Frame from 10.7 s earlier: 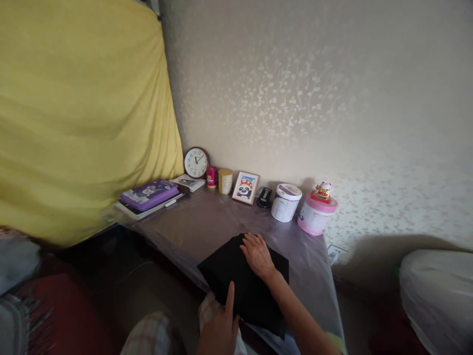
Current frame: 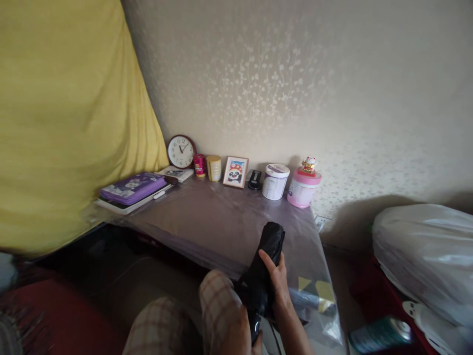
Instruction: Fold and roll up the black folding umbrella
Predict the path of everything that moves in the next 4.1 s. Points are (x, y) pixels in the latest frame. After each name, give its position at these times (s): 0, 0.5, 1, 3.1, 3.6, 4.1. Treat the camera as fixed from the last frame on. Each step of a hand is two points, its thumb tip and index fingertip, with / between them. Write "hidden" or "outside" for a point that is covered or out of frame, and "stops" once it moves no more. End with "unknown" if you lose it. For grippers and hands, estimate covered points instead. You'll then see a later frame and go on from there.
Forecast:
black folding umbrella: (261, 274) (261, 274) (264, 271) (253, 282) (252, 286) (245, 281)
left hand: (256, 337)/(248, 306) (260, 338)/(256, 316) unknown
right hand: (263, 251)/(269, 245) (263, 253)/(265, 249) (265, 250)/(267, 247) (270, 246)/(253, 247) (253, 304)/(231, 295) unknown

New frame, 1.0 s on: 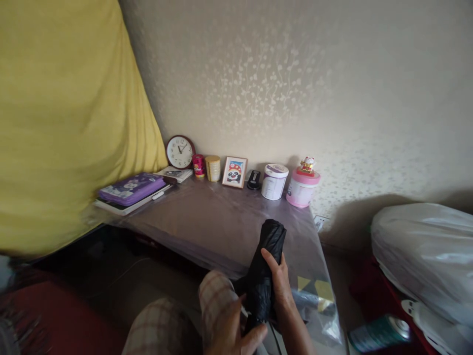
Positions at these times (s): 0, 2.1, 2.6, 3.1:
black folding umbrella: (263, 271) (253, 282) (252, 286) (244, 281)
right hand: (265, 250)/(266, 247) (269, 246)/(252, 247) (253, 303)/(231, 295) unknown

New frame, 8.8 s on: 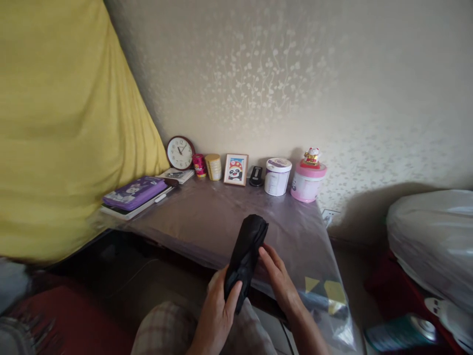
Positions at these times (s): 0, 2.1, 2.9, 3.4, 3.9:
black folding umbrella: (245, 258) (251, 268) (252, 267) (250, 269) (247, 261)
right hand: (263, 251)/(258, 242) (264, 232)/(258, 233) (263, 228)/(259, 230) (258, 235)/(253, 235) (241, 277)/(225, 275)

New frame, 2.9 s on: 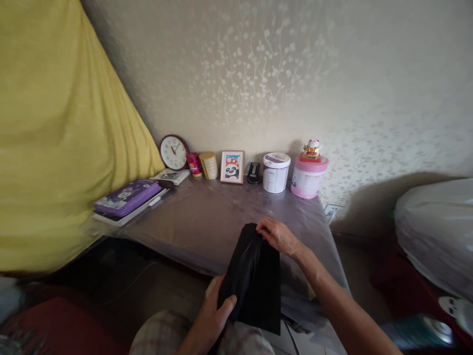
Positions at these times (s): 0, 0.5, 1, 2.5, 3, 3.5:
black folding umbrella: (249, 274) (246, 277) (243, 268) hidden (242, 271) (237, 269)
right hand: (261, 230)/(256, 233) (254, 239)/(249, 239) (235, 289)/(217, 287) (282, 245)/(276, 241) (288, 258)/(280, 256) (289, 259)/(281, 258)

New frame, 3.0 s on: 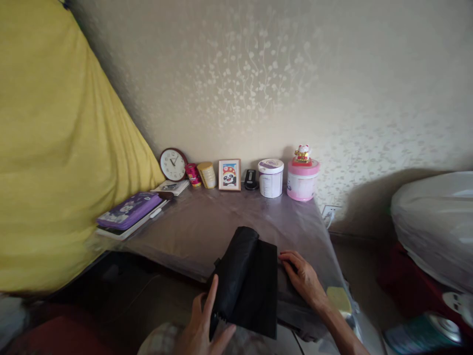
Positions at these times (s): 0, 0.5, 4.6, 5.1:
black folding umbrella: (241, 276) (236, 275) (254, 253) (255, 251)
left hand: (224, 316)/(212, 277) (211, 303)/(207, 281) (237, 283)/(231, 297) (246, 281)/(243, 282)
right hand: (285, 261)/(278, 260) (286, 262)/(279, 261) (295, 265)/(292, 264) (305, 267)/(315, 276)

